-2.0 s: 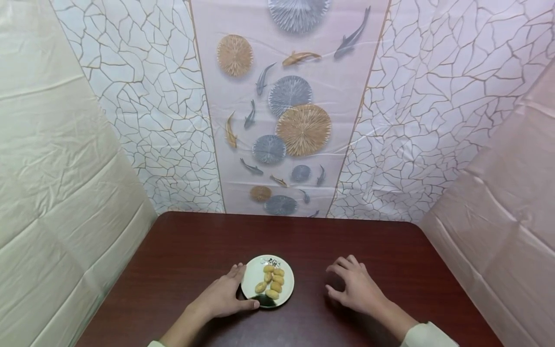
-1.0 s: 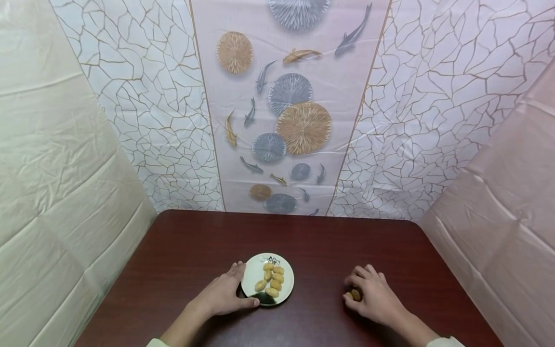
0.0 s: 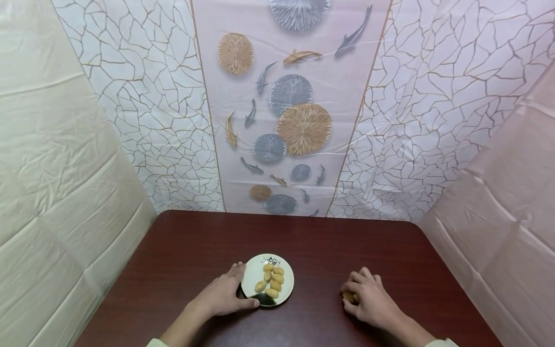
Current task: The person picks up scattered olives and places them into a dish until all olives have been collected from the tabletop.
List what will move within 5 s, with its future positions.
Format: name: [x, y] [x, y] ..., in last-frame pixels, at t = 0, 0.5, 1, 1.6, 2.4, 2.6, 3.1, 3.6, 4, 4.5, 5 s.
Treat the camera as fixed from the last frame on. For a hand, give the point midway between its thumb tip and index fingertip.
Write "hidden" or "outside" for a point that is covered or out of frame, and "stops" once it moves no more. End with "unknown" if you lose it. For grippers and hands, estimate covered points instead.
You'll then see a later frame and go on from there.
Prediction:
yellow-green olive: [349, 297] [341, 291] [329, 286] [315, 281] [299, 274] [297, 273] [283, 273] [271, 272] [264, 272] [259, 273] [258, 273]
right hand: [345, 296] [339, 290] [330, 285] [316, 280] [301, 274] [297, 274] [285, 272] [272, 273] [265, 273] [259, 273] [259, 272]

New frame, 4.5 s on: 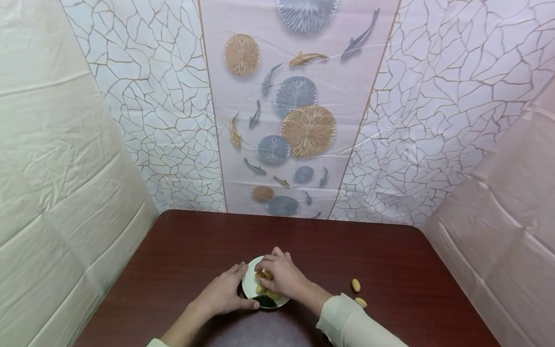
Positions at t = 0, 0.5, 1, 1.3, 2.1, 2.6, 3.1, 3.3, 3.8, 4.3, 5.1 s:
yellow-green olive: [356, 285] [356, 285] [356, 285] [356, 285] [356, 285] [356, 285] [356, 285] [357, 285] [354, 284] [335, 277] [300, 274]
right hand: [261, 275] [261, 273] [263, 271] [274, 273] [321, 275] [342, 276] [355, 277] [356, 280] [355, 281] [336, 275] [303, 274]

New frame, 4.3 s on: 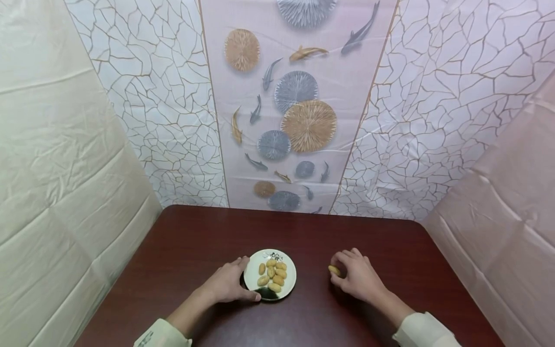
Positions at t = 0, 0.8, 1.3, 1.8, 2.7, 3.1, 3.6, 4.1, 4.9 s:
yellow-green olive: [335, 271] [301, 268] [294, 272] [292, 272] stops
right hand: [337, 269] [304, 267] [297, 271] [295, 271] [295, 267] [304, 268] [318, 272] [331, 278] [356, 288]

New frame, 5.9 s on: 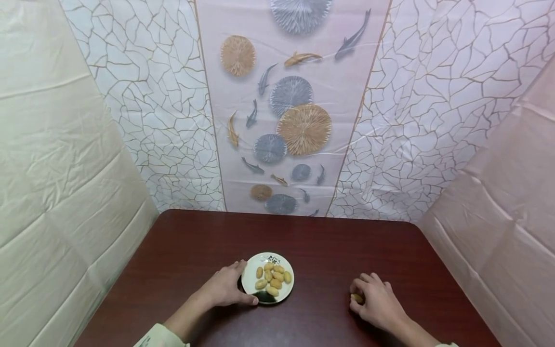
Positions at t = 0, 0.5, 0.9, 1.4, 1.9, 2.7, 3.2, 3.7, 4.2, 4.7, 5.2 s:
yellow-green olive: [356, 298] [343, 288] [329, 282] [310, 275] [298, 272] [276, 273] [262, 276] [257, 275] [253, 275] [253, 275] hidden
right hand: [356, 296] [345, 287] [330, 281] [312, 274] [300, 271] [276, 273] [264, 277] [259, 274] [255, 276] [254, 277] unknown

